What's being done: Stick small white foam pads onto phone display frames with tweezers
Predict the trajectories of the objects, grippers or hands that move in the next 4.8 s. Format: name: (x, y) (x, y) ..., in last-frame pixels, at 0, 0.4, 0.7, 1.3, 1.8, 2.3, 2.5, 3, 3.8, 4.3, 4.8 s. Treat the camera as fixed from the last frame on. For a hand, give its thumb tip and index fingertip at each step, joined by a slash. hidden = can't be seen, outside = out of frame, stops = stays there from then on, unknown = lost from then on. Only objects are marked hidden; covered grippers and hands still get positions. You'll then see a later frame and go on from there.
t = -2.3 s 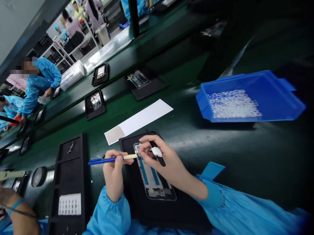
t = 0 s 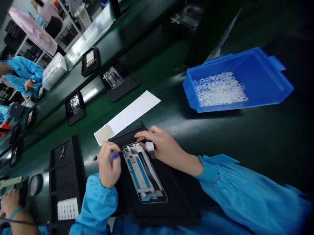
blue pen-shaped tool with cream tip: (115, 156) (142, 159) (118, 152) (116, 139) (116, 139) (116, 139) (115, 139) (106, 133) (132, 136) (137, 137) (135, 137)
black tweezers with white wrap: (150, 146) (150, 147) (151, 123) (114, 116) (115, 116) (115, 115) (115, 113) (147, 132) (151, 134) (155, 134) (150, 139)
left hand: (118, 150)/(122, 150) (129, 152)/(133, 147) (110, 147)/(115, 138) (108, 140)/(115, 133) (107, 140)/(115, 133) (107, 141)/(114, 133) (107, 141)/(114, 133) (108, 136)/(112, 132) (132, 142)/(132, 144) (134, 143)/(132, 143) (131, 145)/(130, 143)
right hand: (143, 142)/(135, 139) (141, 140)/(134, 139) (136, 123)/(132, 122) (110, 120)/(113, 121) (110, 120)/(113, 123) (110, 120)/(113, 124) (110, 118)/(112, 121) (131, 133)/(143, 137) (137, 137)/(145, 141) (139, 137)/(147, 142) (139, 141)/(146, 144)

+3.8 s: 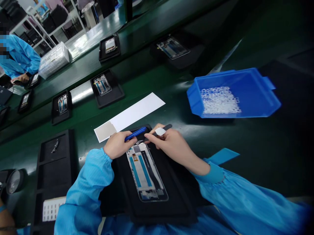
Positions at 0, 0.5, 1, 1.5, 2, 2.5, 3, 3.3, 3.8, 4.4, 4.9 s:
blue pen-shaped tool with cream tip: (136, 134) (139, 135) (139, 135) (117, 192) (106, 81) (92, 145) (100, 151) (101, 156) (93, 194) (100, 189) (98, 173)
black tweezers with white wrap: (159, 132) (162, 132) (157, 136) (187, 143) (198, 127) (156, 138) (145, 153) (143, 163) (149, 154) (149, 156) (152, 153)
black tray with phone display frame: (146, 172) (146, 172) (146, 172) (146, 174) (130, 72) (117, 76) stops
left hand: (135, 139)/(134, 142) (136, 141)/(134, 141) (134, 142)/(133, 140) (120, 184)/(110, 161) (116, 81)/(114, 85) (95, 148)/(96, 146) (105, 154)/(105, 153) (123, 156)/(120, 156) (97, 187)/(118, 174) (108, 174)/(120, 175) (108, 159)/(112, 173)
right hand: (144, 134)/(151, 139) (146, 134)/(153, 140) (146, 137)/(152, 141) (175, 134)/(164, 134) (187, 117)/(174, 110) (148, 137)/(143, 127) (132, 151)/(126, 144) (128, 162)/(123, 152) (132, 156)/(131, 145) (130, 160)/(130, 149) (140, 173)/(131, 150)

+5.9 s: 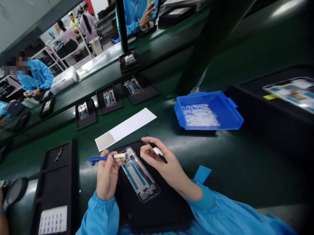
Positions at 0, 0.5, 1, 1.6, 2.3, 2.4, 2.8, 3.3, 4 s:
blue pen-shaped tool with cream tip: (106, 158) (110, 157) (107, 160) (106, 161) (118, 160) (119, 160) (122, 162) (123, 165) (122, 168)
black tweezers with white wrap: (158, 151) (145, 156) (147, 161) (198, 125) (147, 158) stops
left hand: (112, 154)/(109, 152) (114, 157)/(109, 152) (114, 157)/(105, 154) (117, 158)/(106, 154) (128, 160)/(122, 156) (129, 160)/(125, 156) (133, 160)/(128, 157) (134, 162)/(129, 160) (133, 162)/(129, 163)
right hand: (142, 153)/(142, 141) (132, 162)/(129, 146) (135, 163)/(132, 151) (185, 124)/(177, 112) (147, 158)/(134, 150) (146, 157)/(134, 150) (147, 158)/(134, 150) (148, 158)/(134, 150) (147, 156)/(135, 149)

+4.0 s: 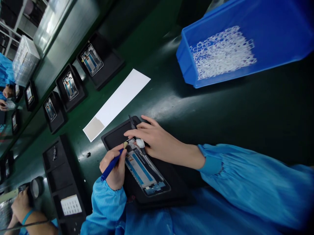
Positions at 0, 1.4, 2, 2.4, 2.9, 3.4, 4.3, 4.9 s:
blue pen-shaped tool with cream tip: (113, 163) (135, 156) (109, 135) (111, 135) (98, 135) (121, 133) (126, 132) (122, 136)
black tweezers with white wrap: (140, 142) (140, 142) (107, 110) (103, 111) (130, 120) (141, 131) (142, 133) (140, 138)
left hand: (124, 151)/(120, 156) (121, 154)/(125, 144) (97, 137)/(103, 126) (99, 137)/(105, 126) (96, 137)/(100, 128) (122, 140)/(124, 143) (123, 140)/(124, 142) (119, 145)/(120, 142)
right hand: (140, 138)/(124, 135) (140, 140)/(125, 137) (98, 116)/(103, 116) (97, 116)/(101, 116) (114, 125)/(125, 126) (128, 136)/(134, 139) (128, 137)/(137, 141) (128, 141)/(137, 141)

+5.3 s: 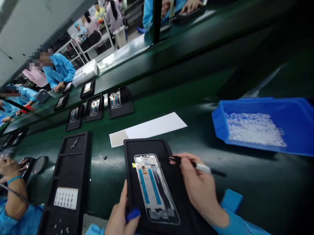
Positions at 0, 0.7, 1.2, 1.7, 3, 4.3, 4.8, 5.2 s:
blue pen-shaped tool with cream tip: (132, 215) (95, 107) (75, 120) outside (94, 161) (111, 184) (115, 192) (112, 173)
black tweezers with white wrap: (200, 167) (206, 157) (187, 149) (190, 149) (162, 165) (160, 176) (158, 173) (194, 159)
black tray with phone display frame: (155, 188) (124, 102) stops
black tray with phone display frame: (74, 116) (74, 116) (69, 114) (119, 160) (149, 178) stops
left hand: (134, 207)/(126, 177) (100, 111)/(98, 111) (76, 124)/(74, 121) (128, 210)/(130, 199) (102, 159)/(104, 157) (118, 175)/(129, 181) (128, 182)/(134, 184) (115, 164)/(123, 176)
right hand: (183, 154)/(179, 154) (185, 143)/(178, 137) (172, 140)/(166, 133) (181, 140)/(174, 131) (148, 159)/(144, 150) (142, 173)/(140, 159) (144, 169)/(141, 159) (179, 151)/(179, 139)

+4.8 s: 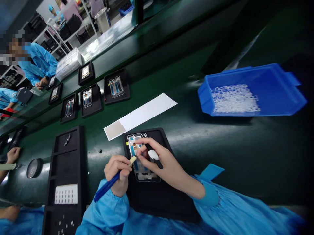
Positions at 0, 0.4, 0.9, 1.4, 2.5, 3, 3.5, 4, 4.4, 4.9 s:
blue pen-shaped tool with cream tip: (112, 181) (108, 164) (111, 158) (110, 149) (130, 149) (134, 156) (132, 157) (132, 158) (134, 156) (130, 145)
black tweezers with white wrap: (153, 155) (185, 135) (170, 138) (155, 149) (157, 150) stops
black tray with phone display frame: (145, 162) (145, 162) (145, 162) (147, 172) (150, 175) stops
left hand: (124, 169)/(131, 170) (109, 154)/(119, 165) (122, 150)/(123, 151) (120, 149)/(113, 145) (137, 148)/(139, 145) (138, 151)/(142, 150) (138, 151)/(141, 151) (138, 152)/(141, 151) (138, 151)/(142, 150) (134, 146)/(136, 143)
right hand: (139, 154)/(135, 144) (170, 130)/(169, 119) (165, 129)/(160, 123) (150, 146)/(143, 138) (151, 148)/(144, 140) stops

